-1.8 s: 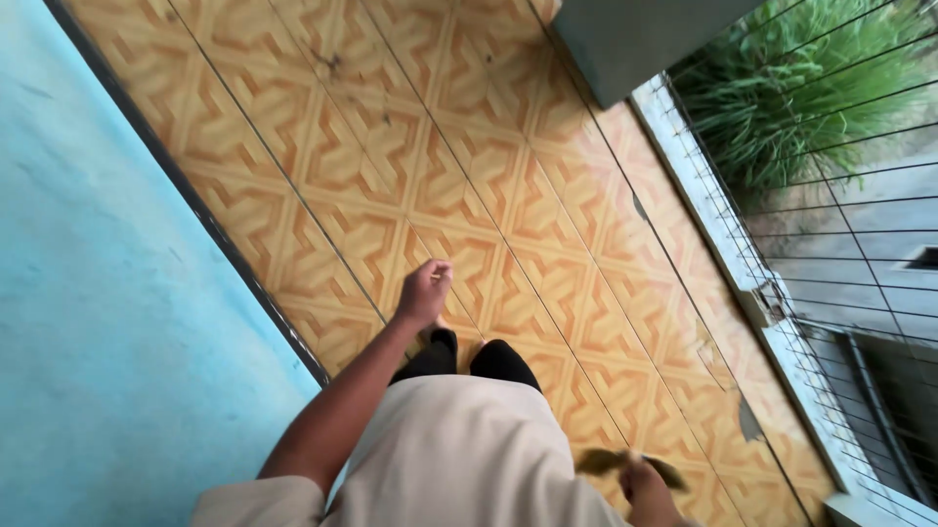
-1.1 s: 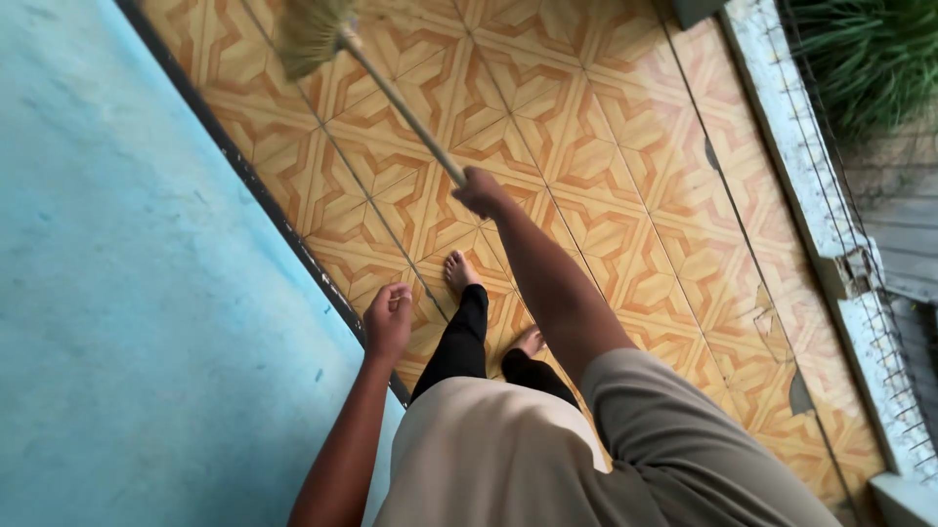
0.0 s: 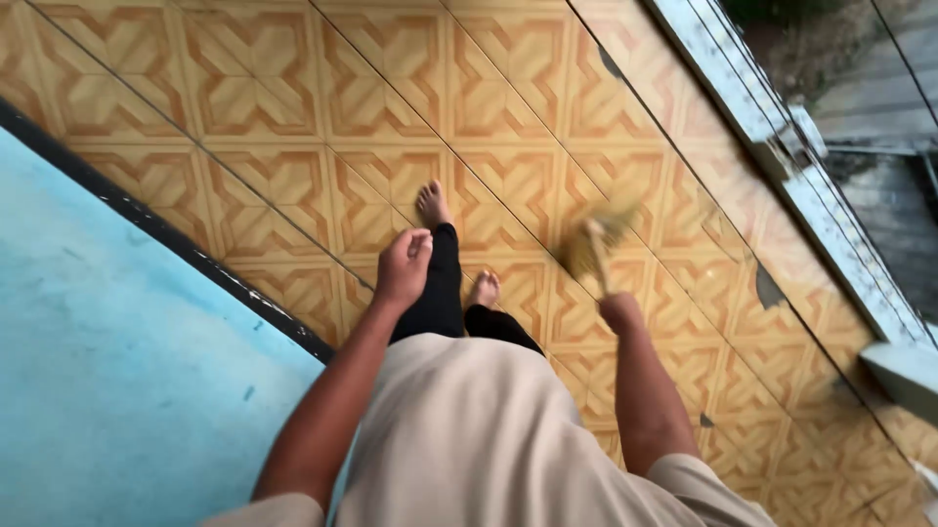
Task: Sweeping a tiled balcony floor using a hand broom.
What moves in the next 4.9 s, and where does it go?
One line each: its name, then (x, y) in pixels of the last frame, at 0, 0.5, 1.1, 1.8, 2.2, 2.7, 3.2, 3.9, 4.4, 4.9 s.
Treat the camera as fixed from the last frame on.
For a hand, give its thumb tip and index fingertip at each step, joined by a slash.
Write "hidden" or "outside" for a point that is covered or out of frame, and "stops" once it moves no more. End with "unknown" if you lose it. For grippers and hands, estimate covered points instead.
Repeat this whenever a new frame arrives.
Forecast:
straw broom with wooden handle: (594, 234) outside (698, 240) (653, 34) outside (578, 75) (729, 277) outside (544, 30) (664, 75)
left hand: (427, 236)/(427, 232) (313, 205)/(312, 200) (459, 72)/(458, 67) (463, 113)/(462, 107) (359, 144)/(357, 138) (450, 99)/(448, 94) (542, 138)/(540, 131) (301, 155)/(303, 155) outside outside
right hand: (603, 297)/(607, 302) (381, 128)/(374, 115) (691, 389)/(697, 382) (636, 129)/(637, 133) (451, 24)/(454, 20) (695, 289)/(699, 272) (721, 311)/(722, 312) (347, 21)/(354, 12) (626, 219)/(638, 205) (661, 127)/(663, 133)

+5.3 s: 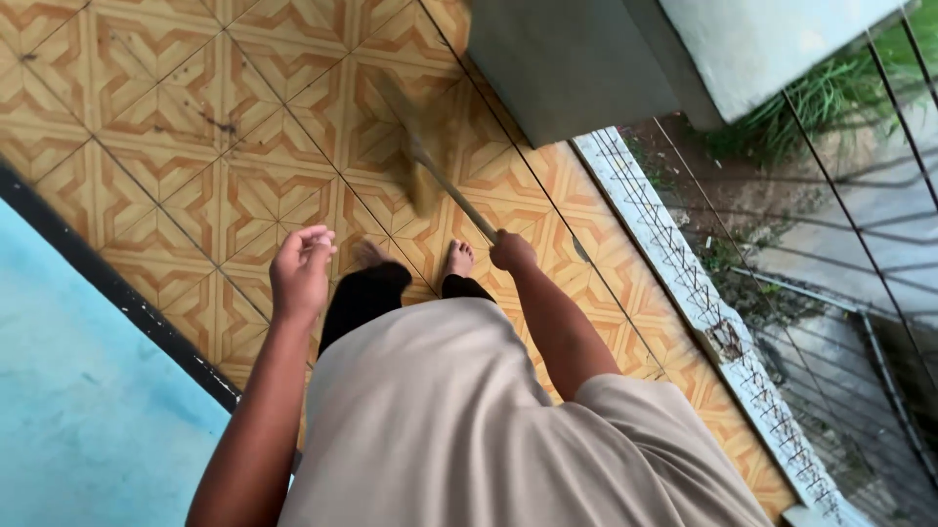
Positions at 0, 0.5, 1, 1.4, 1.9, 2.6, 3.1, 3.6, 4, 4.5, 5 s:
straw broom with wooden handle: (419, 154) (518, 229) (367, 159) (115, 91) (142, 289) (438, 326) (82, 113) (92, 214) (374, 351) (116, 216) (55, 246)
left hand: (326, 238)/(325, 230) (291, 196)/(293, 187) (186, 223)/(189, 217) (152, 288)/(154, 284) (185, 291)/(190, 288) (318, 322)/(319, 321) (301, 265)/(307, 266) (251, 268)/(257, 267) (255, 326)/(259, 327) (213, 326)/(220, 326) (194, 320)/(200, 318)
right hand: (498, 253)/(502, 243) (569, 360)/(579, 363) (429, 223)/(432, 221) (275, 146)/(280, 137) (272, 209)/(268, 202) (419, 209)/(418, 221) (86, 15)/(95, 32) (159, 53)/(140, 72) (318, 238)/(331, 248) (87, 92)/(103, 115) (57, 99)/(23, 118)

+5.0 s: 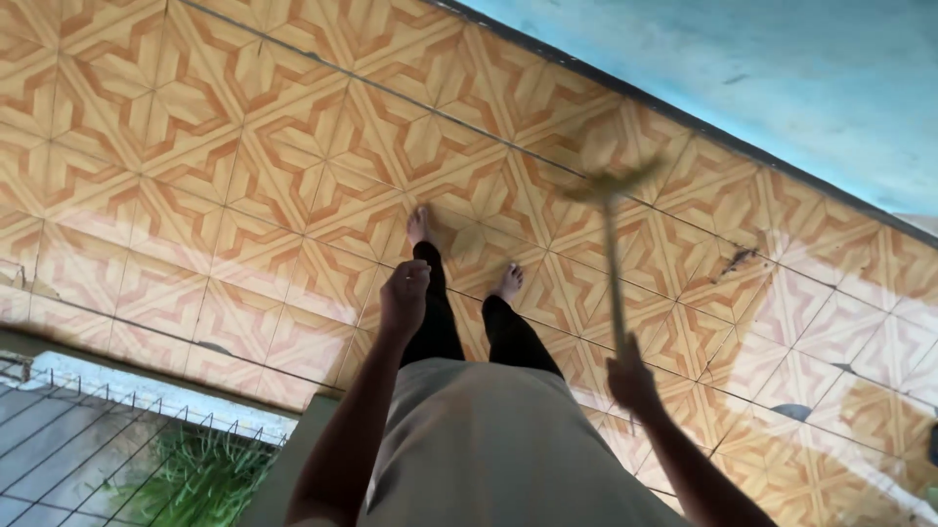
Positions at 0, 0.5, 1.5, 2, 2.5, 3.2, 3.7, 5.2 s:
straw broom with wooden handle: (607, 199) (180, 64) (692, 196) (171, 125) (494, 175) (711, 234) (442, 96) (764, 237)
left hand: (423, 270)/(423, 266) (310, 275)/(308, 268) (418, 245)/(420, 241) (304, 280)/(306, 275) (387, 278)/(387, 272) (570, 261)/(571, 256) (574, 217)/(576, 210) (668, 307)/(668, 301)
right hand: (612, 358)/(636, 327) (336, 155)/(313, 137) (658, 309)/(660, 286) (354, 209)/(327, 196) (589, 291)/(573, 269) (658, 459)/(660, 448) (570, 294)/(571, 285) (714, 407)/(719, 395)

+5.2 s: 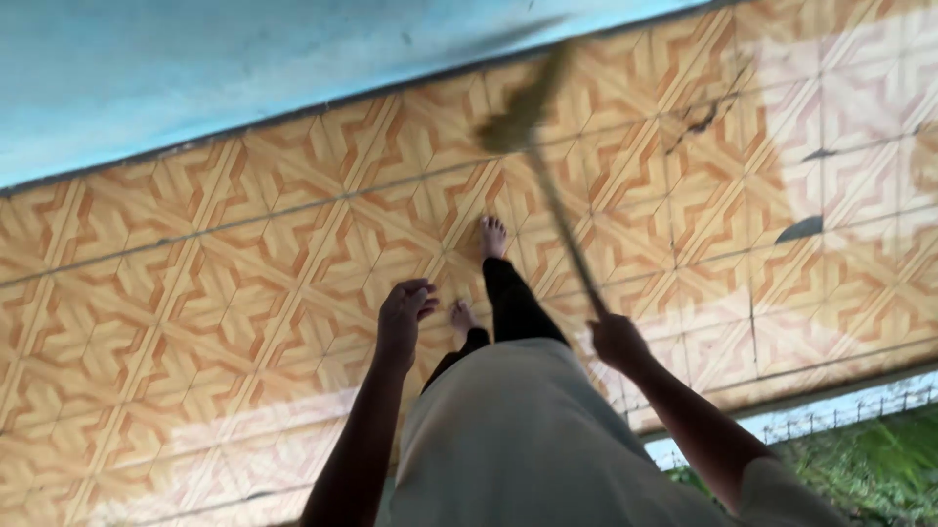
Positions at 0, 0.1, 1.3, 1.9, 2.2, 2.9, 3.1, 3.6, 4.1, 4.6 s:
straw broom with wooden handle: (531, 146) (465, 175) (589, 146) (459, 115) (684, 74) (474, 410) (313, 462) (533, 269) (679, 250) (324, 454)
left hand: (421, 291)/(426, 284) (412, 309)/(418, 300) (456, 288)/(460, 282) (406, 202)/(408, 198) (441, 184)/(443, 183) (582, 250)/(584, 251) (556, 298)/(558, 299) (549, 187)/(549, 189) (602, 215)/(601, 218) (565, 352)/(565, 351)
right hand: (591, 323)/(595, 307) (556, 344)/(556, 339) (641, 327)/(639, 324) (524, 206)/(516, 197) (680, 168)/(678, 162) (315, 462)/(330, 467) (253, 457)/(248, 456) (449, 287)/(446, 288) (518, 296)/(524, 301) (274, 441)/(259, 441)

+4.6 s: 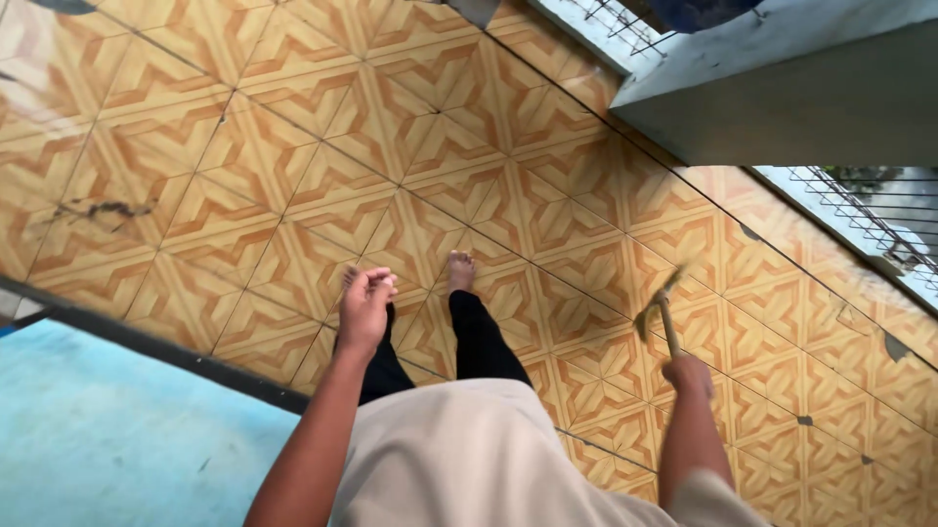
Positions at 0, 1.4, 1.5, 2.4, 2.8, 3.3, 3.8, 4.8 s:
straw broom with wooden handle: (661, 302) (443, 158) (509, 173) (575, 139) outside outside (489, 74) (65, 201)
left hand: (387, 281)/(388, 273) (198, 225)/(202, 217) (197, 188)/(202, 180) (222, 75)/(227, 68) (221, 116)/(226, 111) (184, 112)/(188, 110) (126, 169)/(134, 166) (150, 248)/(156, 241)
right hand: (669, 364)/(678, 369) (505, 348)/(515, 336) (520, 365)/(530, 357) (547, 166)/(548, 170) (355, 64)/(357, 62) (443, 91)/(435, 74) (521, 110)/(535, 103) (211, 63)/(173, 63)

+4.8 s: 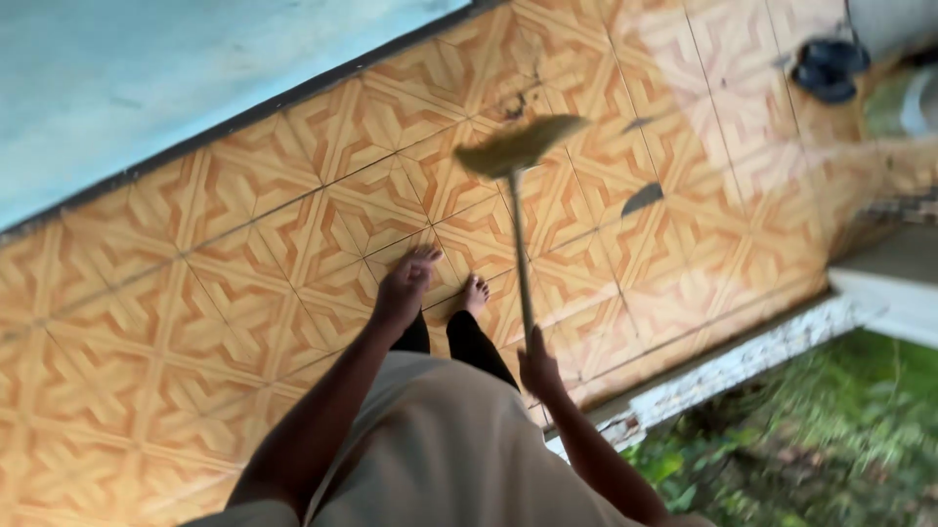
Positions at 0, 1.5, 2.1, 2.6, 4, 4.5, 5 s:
straw broom with wooden handle: (513, 171) (452, 244) (343, 318) (522, 62) (556, 63) (648, 6) (447, 299)
left hand: (428, 265)/(431, 266) (408, 487)/(406, 478) (415, 456)/(413, 451) (413, 321)/(412, 318) (431, 254)/(430, 252) (503, 218)/(501, 217) (520, 284)/(518, 277)
right hand: (519, 344)/(535, 318) (579, 333)/(581, 330) (437, 307)/(433, 305) (606, 116)/(594, 107) (660, 114)/(641, 110) (732, 153)/(736, 160) (562, 290)/(550, 292)

